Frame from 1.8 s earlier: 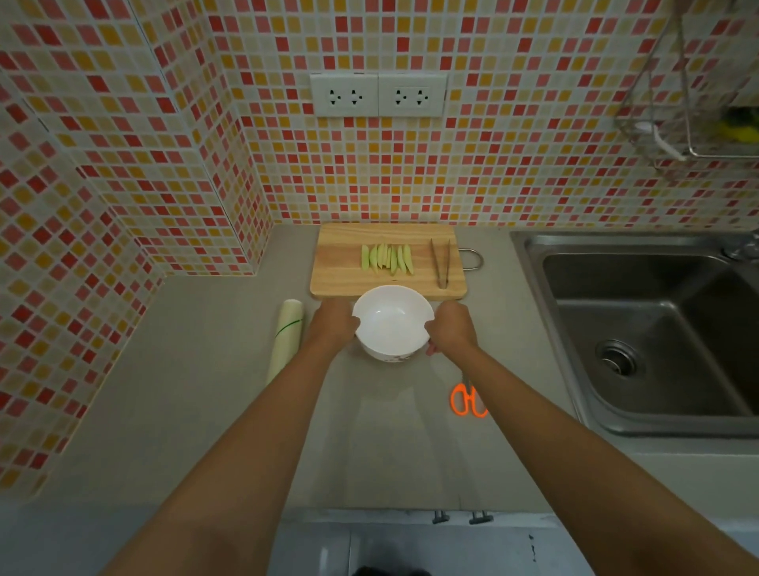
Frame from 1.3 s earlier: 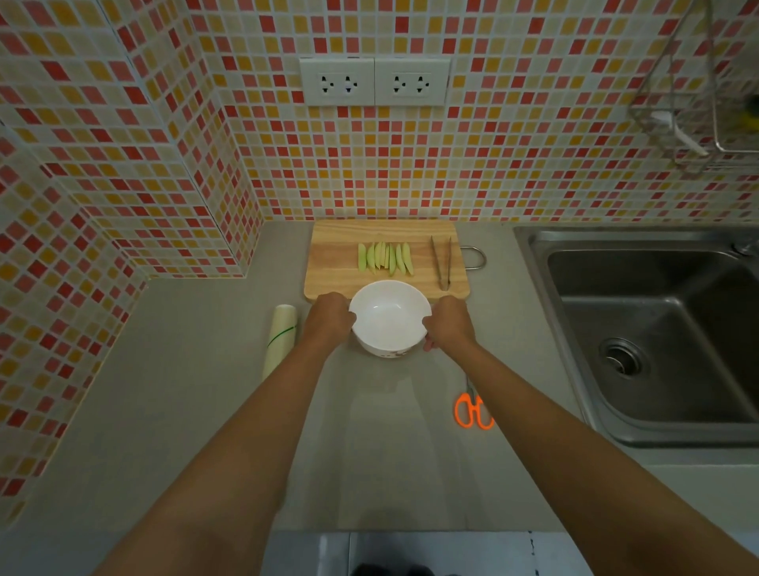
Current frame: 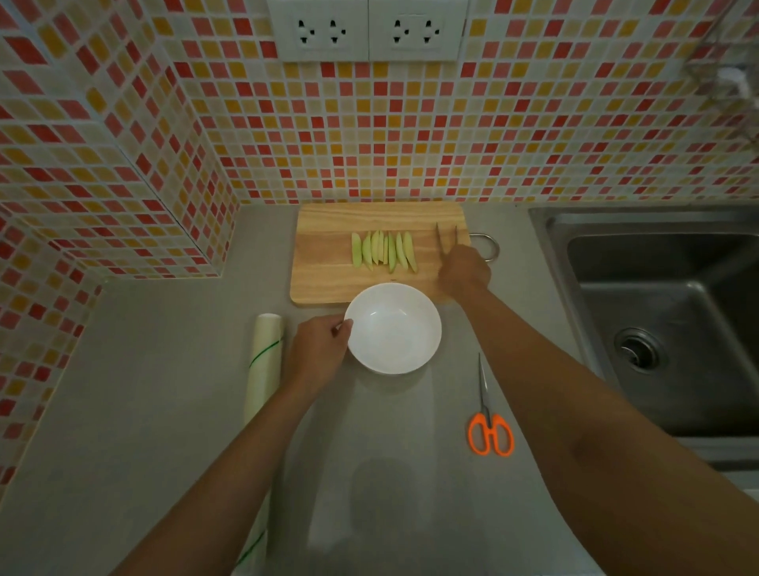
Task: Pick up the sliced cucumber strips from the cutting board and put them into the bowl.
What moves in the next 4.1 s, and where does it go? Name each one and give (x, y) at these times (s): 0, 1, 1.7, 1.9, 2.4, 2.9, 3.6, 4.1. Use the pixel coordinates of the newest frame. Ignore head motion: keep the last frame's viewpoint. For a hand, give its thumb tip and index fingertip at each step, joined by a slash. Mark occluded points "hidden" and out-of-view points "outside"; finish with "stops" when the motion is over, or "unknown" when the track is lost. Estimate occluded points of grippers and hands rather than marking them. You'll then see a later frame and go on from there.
metal tongs: (448, 243) (423, 264) (417, 352) (424, 312) (413, 262) (420, 351) (395, 262) (397, 260)
cucumber strip: (410, 251) (413, 248) (397, 336) (398, 343) stops
cucumber strip: (401, 249) (401, 249) (401, 249) (401, 249) (400, 246) (402, 335) stops
left hand: (345, 320)/(350, 335) (342, 318)/(352, 331) (342, 321)/(347, 334) (343, 318)/(348, 332) (344, 320)/(349, 327) (345, 320)/(353, 324) stops
right hand: (454, 268)/(453, 264) (437, 277)/(432, 277) (432, 362)/(437, 369) (438, 325)/(445, 337) (429, 277)/(423, 280) (434, 359)/(439, 370) (409, 275)/(405, 281) (408, 270)/(405, 277)

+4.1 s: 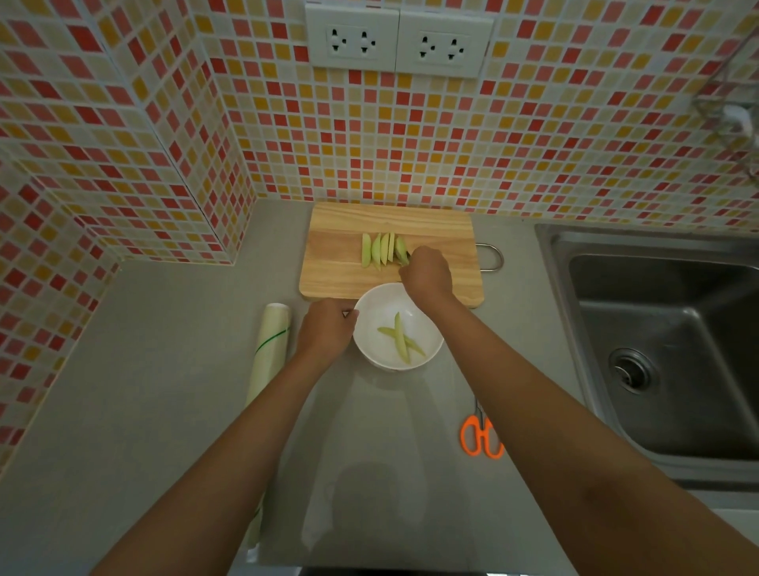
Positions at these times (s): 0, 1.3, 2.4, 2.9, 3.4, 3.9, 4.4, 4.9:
metal tongs: (406, 261) (402, 256) (386, 260) (408, 301) (397, 264) (387, 259) (412, 357) (364, 259)
cucumber strip: (401, 249) (395, 330) hidden hidden hidden hidden hidden hidden
cucumber strip: (391, 247) (398, 244) (403, 322) hidden hidden hidden hidden hidden
cucumber strip: (384, 248) (384, 248) (384, 247) (395, 275) (382, 343) (382, 343) (382, 343) hidden
cucumber strip: (376, 249) (376, 249) (376, 249) (376, 249) (376, 249) (380, 246) (393, 330) hidden
right hand: (415, 272)/(412, 278) (413, 266)/(405, 275) (398, 271)/(394, 270) (417, 318)/(428, 336) (401, 274)/(409, 285) (398, 270)/(400, 279) (415, 364)/(426, 381) (376, 267)/(376, 269)

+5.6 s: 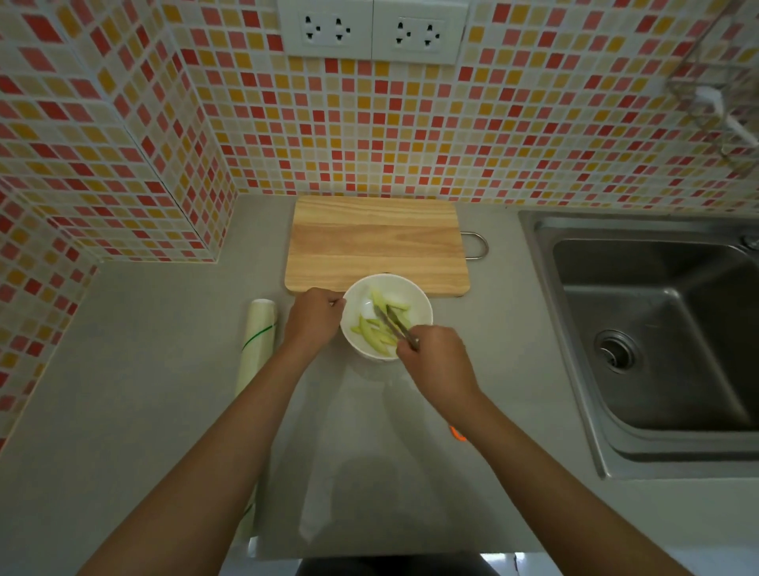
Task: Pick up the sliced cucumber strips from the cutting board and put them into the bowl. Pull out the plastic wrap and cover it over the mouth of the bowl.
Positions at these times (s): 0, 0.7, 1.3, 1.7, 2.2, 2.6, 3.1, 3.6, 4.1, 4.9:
white bowl: (387, 316) (387, 316) (387, 316) (384, 332) (381, 373) (385, 386) stops
metal tongs: (398, 325) (438, 244) (436, 248) (437, 258) stops
roll of plastic wrap: (248, 382) (248, 382) (248, 382) (248, 382) (248, 382) (248, 382) (254, 397) (331, 341) (357, 338) (356, 341)
cucumber strip: (381, 305) (381, 332) (381, 332) (381, 332) (381, 332) (381, 332) (381, 332) hidden hidden hidden
left hand: (341, 301)/(349, 301) (339, 306)/(348, 306) (342, 310)/(347, 308) (333, 325)/(342, 336) (329, 358)/(343, 353) (318, 354)/(322, 362) (274, 402)/(242, 390) (334, 302)/(338, 317) (351, 296)/(360, 311) (349, 309)/(345, 309)
right hand: (405, 340)/(413, 358) (439, 253)/(452, 258) (441, 258)/(444, 272) (432, 326)/(433, 347) (430, 361)/(430, 385) (426, 361)/(423, 380) (431, 358)/(431, 364) (357, 328)/(369, 334) (368, 335)/(376, 345) (369, 364)/(378, 370)

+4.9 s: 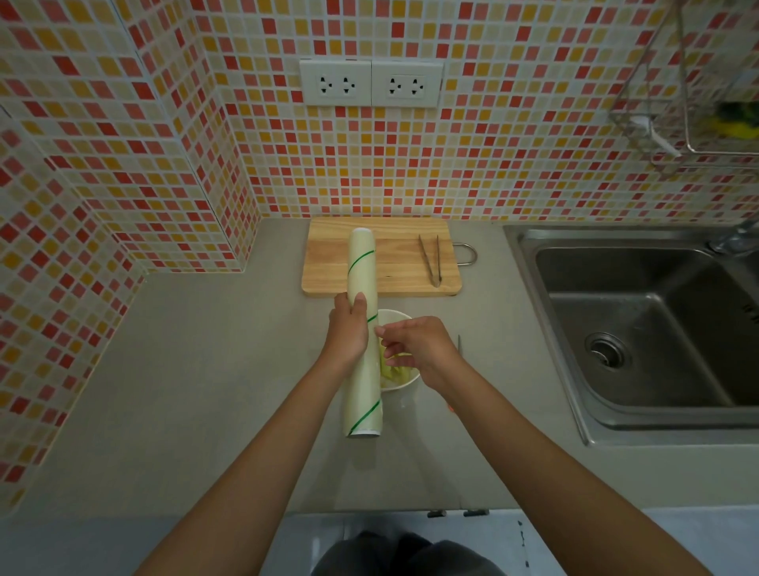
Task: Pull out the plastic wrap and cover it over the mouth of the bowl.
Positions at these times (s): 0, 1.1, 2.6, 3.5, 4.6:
left hand: (357, 292)/(354, 297) (353, 302)/(355, 307) (360, 278)/(357, 294) (367, 306)/(375, 322) (370, 311)/(365, 318)
right hand: (373, 332)/(381, 336) (387, 304)/(388, 314) (394, 325)/(395, 347) (423, 302)/(410, 315) (454, 306)/(443, 312)

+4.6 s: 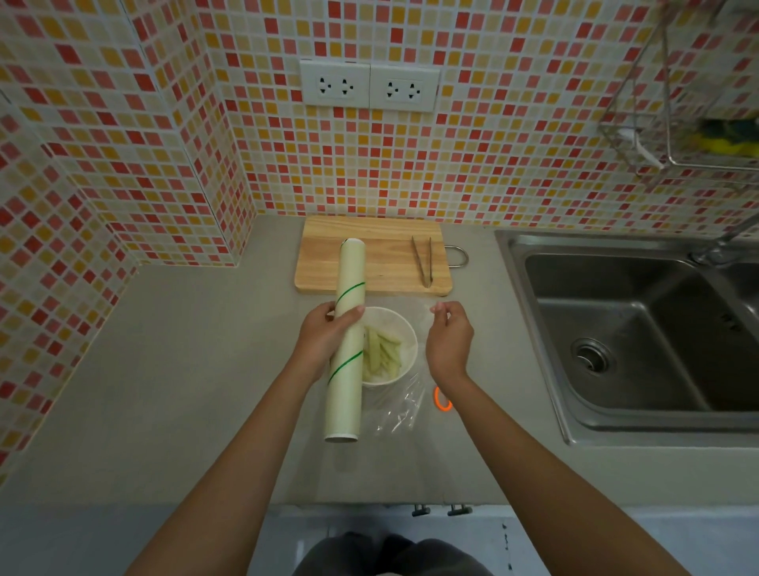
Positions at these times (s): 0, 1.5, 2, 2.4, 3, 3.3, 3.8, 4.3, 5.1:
roll of plastic wrap: (349, 338) (324, 339) (318, 349) (317, 351) (318, 352) (318, 351) (319, 351) (320, 351) (312, 348)
left hand: (361, 307)/(356, 315) (343, 314)/(318, 308) (332, 320)/(320, 319) (326, 322)/(322, 322) (326, 322)/(323, 321) (326, 322)/(323, 320) (328, 321)/(322, 318) (329, 323)/(323, 321) (313, 320)/(319, 330)
right hand: (443, 305)/(432, 311) (450, 311)/(441, 312) (444, 322)/(440, 326) (440, 327)/(438, 331) (430, 329)/(431, 338) (437, 327)/(434, 339) (409, 302)/(398, 302) (401, 314)/(394, 307) (406, 317)/(390, 315)

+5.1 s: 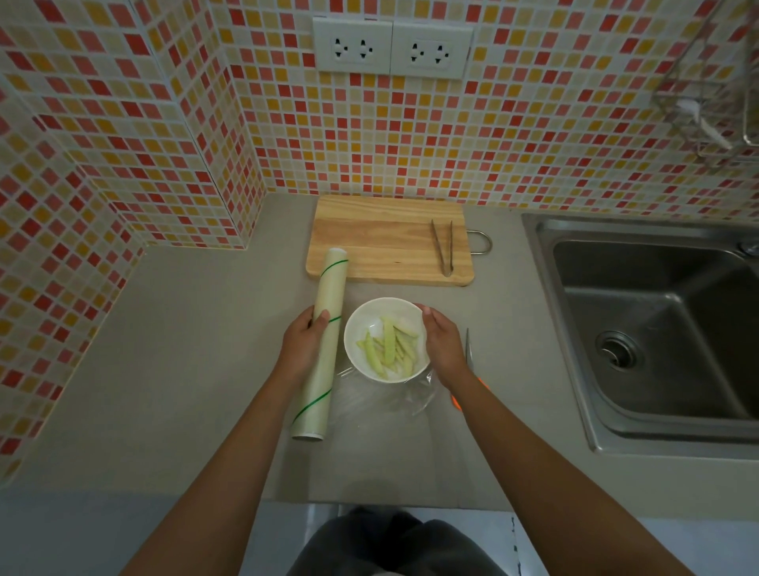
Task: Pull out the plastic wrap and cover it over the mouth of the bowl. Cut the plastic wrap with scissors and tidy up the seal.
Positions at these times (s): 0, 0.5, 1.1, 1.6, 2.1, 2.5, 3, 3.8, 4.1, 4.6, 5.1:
orange-handled scissors: (471, 374) (471, 374) (471, 374) (471, 374) (471, 374) (469, 393) (460, 408) (338, 501) (313, 502) (303, 461) (302, 453)
left hand: (326, 312)/(332, 321) (309, 313)/(323, 318) (319, 310)/(326, 317) (326, 313)/(330, 325) (327, 316)/(326, 328) (326, 312)/(326, 319) (326, 309)/(325, 316) (323, 308)/(325, 317) stops
right hand: (425, 310)/(406, 308) (424, 310)/(407, 308) (421, 311)/(417, 305) (427, 312)/(430, 302) (453, 324)/(449, 319) (470, 392)/(474, 385) (461, 405)/(468, 415) (351, 465)/(350, 518) (328, 468)/(325, 529) (318, 427)/(313, 479) (315, 423)/(315, 468)

